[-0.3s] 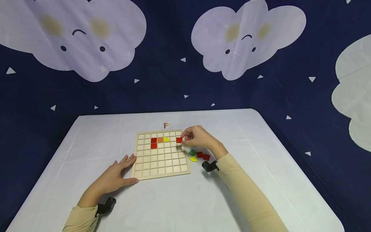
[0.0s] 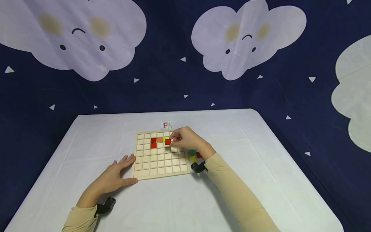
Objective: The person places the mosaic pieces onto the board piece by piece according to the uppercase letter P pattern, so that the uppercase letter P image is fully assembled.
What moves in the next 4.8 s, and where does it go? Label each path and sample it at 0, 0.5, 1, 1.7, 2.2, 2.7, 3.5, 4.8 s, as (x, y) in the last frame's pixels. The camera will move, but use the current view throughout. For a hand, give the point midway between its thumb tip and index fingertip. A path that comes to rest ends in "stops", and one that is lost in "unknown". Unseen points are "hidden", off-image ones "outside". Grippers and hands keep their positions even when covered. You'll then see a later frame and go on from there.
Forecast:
red square tile: (168, 142) (155, 147) (153, 151) stops
right hand: (171, 143) (159, 149) (156, 153) (156, 153) (159, 148) (176, 141) (204, 151) (202, 155)

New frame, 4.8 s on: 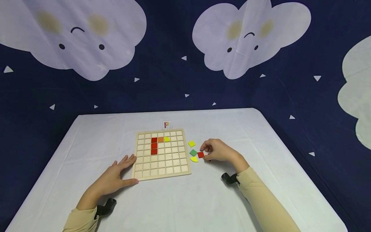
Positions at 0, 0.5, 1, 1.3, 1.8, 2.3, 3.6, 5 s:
red square tile: (201, 155) (201, 154) (201, 152) (198, 149) (185, 147) (172, 150) (154, 157) (154, 159)
right hand: (204, 156) (204, 156) (205, 154) (201, 150) (189, 149) (176, 152) (157, 159) (159, 159)

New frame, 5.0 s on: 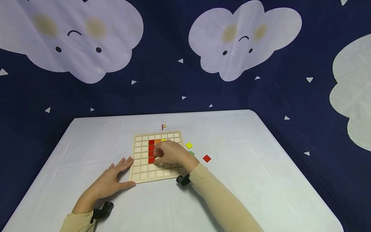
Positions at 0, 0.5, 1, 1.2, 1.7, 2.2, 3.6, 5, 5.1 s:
red square tile: (207, 159) (207, 159) (207, 159) (207, 159) (207, 159) (207, 159) (206, 158) (192, 150) (190, 149)
right hand: (156, 161) (174, 155) (198, 154) (203, 156) (209, 158) (210, 157) (208, 159) (196, 152) (193, 151)

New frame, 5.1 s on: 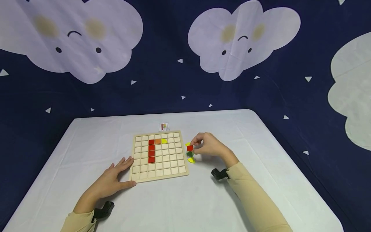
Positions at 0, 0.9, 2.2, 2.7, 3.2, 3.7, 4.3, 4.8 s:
red square tile: (190, 148) (161, 154) (151, 167) stops
right hand: (192, 150) (164, 156) (154, 168) (154, 167) (154, 167) (153, 166) (175, 152) (190, 152)

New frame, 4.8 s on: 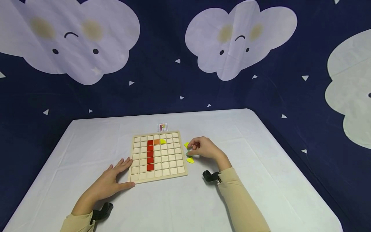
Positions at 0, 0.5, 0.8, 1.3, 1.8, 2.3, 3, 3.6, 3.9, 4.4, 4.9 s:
green square tile: (188, 155) (189, 153) (189, 153) (190, 153) (190, 153) (190, 152) (177, 149) (164, 150) (159, 151) stops
right hand: (188, 152) (190, 154) (190, 154) (190, 154) (192, 154) (193, 154) (180, 150) (166, 152) (162, 153) (160, 154) (160, 154)

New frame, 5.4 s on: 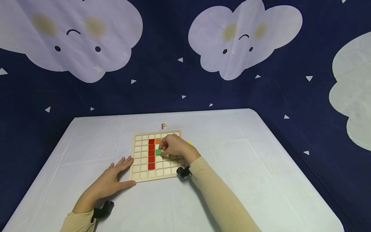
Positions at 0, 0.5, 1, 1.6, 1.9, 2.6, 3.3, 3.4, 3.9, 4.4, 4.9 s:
right hand: (161, 154) (161, 154) (168, 149) (189, 156) (192, 162) (191, 163) (195, 162) stops

